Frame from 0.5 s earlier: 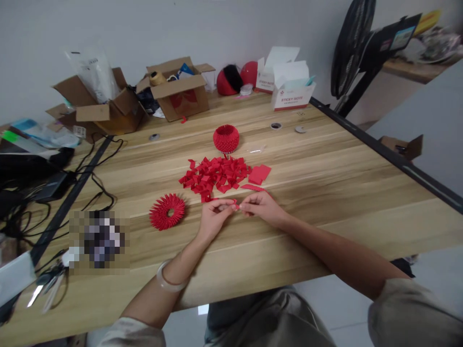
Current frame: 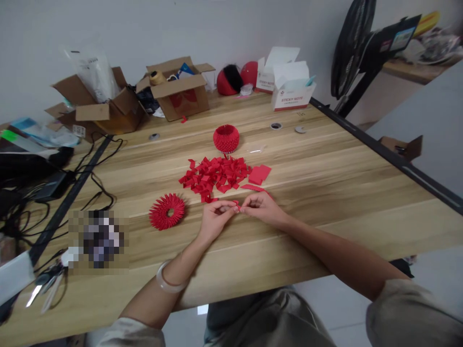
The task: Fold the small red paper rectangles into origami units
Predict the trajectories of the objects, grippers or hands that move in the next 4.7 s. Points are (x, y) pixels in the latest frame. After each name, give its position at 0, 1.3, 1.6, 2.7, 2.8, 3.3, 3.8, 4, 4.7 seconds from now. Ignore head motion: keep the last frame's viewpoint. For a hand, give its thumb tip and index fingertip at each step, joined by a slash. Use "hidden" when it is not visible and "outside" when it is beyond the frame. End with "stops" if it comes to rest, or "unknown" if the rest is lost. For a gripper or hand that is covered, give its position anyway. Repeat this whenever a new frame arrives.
small red folded paper unit: (238, 206) (240, 209) (241, 209) (238, 209) (237, 210) (241, 210) (240, 206) (238, 204) (232, 198)
curved strip of nested red origami units: (257, 189) (257, 189) (257, 189) (257, 189) (257, 189) (257, 189) (257, 189) (257, 189) (256, 203)
left hand: (240, 209)/(237, 206) (240, 212)/(241, 208) (243, 213)/(242, 205) (238, 212)/(234, 215) (237, 212)/(233, 215) (242, 213)/(237, 213) (242, 211)/(240, 206) (238, 207)/(237, 203) (231, 202)/(232, 198)
right hand: (239, 209)/(243, 212) (240, 210)/(241, 209) (239, 209)/(242, 208) (241, 209)/(242, 210) (240, 210)/(241, 211) (241, 211)/(243, 206) (240, 210)/(243, 209) (241, 204)/(243, 203) (247, 203)/(239, 197)

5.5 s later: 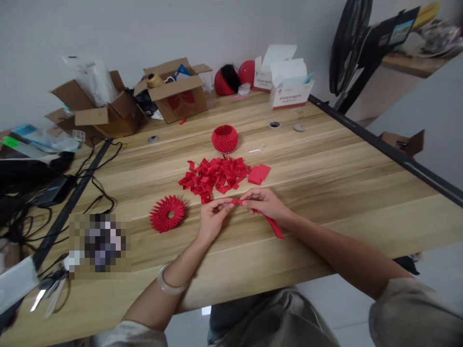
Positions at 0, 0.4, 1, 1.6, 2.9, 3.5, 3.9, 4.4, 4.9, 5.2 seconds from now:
curved strip of nested red origami units: (265, 216) (265, 216) (260, 206) (260, 205) (263, 210) (247, 188) stops
small red paper rectangle: hidden hidden hidden hidden hidden (220, 206) (236, 207) stops
left hand: (234, 206)/(233, 201) (234, 206)/(233, 201) (234, 206)/(235, 202) (234, 206)/(235, 203) (230, 206)/(233, 199) (216, 200)/(224, 198) (236, 208)/(237, 207) (235, 204)/(233, 199) (233, 206)/(235, 198) (234, 204)/(237, 205)
right hand: (241, 204)/(241, 203) (242, 203)/(242, 202) (245, 206)/(240, 206) (245, 205)/(240, 206) (244, 199)/(244, 197) (244, 201)/(240, 201) (238, 211)/(231, 201) (239, 205)/(240, 205) (241, 203)/(243, 202) (238, 213)/(236, 202)

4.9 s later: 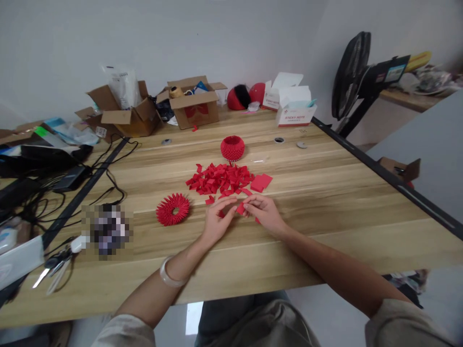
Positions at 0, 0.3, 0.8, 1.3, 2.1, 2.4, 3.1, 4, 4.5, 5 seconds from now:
right hand: (243, 205)/(245, 205) (240, 214)/(239, 204) (243, 206)/(239, 203) (244, 208)/(242, 207) (242, 208)/(243, 208) (242, 207)/(244, 208) (242, 207)/(243, 208) (240, 213)/(243, 214) (237, 215)/(241, 218) (238, 215)/(239, 213)

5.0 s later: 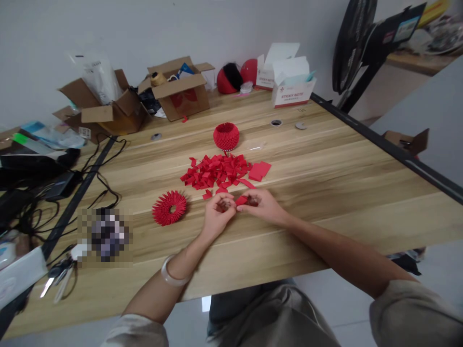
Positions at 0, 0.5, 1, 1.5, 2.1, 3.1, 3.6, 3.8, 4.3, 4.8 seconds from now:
left hand: (239, 206)/(233, 199) (237, 204)/(239, 208) (233, 202)/(235, 205) (234, 200)/(236, 202) (235, 201)/(235, 204) (237, 203)/(237, 207) (238, 205)/(239, 208) (235, 202)/(237, 207) (235, 204)/(237, 201) (237, 203)/(236, 200)
right hand: (237, 208)/(238, 205) (240, 204)/(239, 205) (243, 207)/(235, 210) (244, 206)/(235, 208) (240, 206)/(236, 205) (241, 208)/(240, 208) (238, 208)/(240, 211) (239, 203)/(240, 207) (242, 202)/(243, 202) (242, 201)/(244, 198)

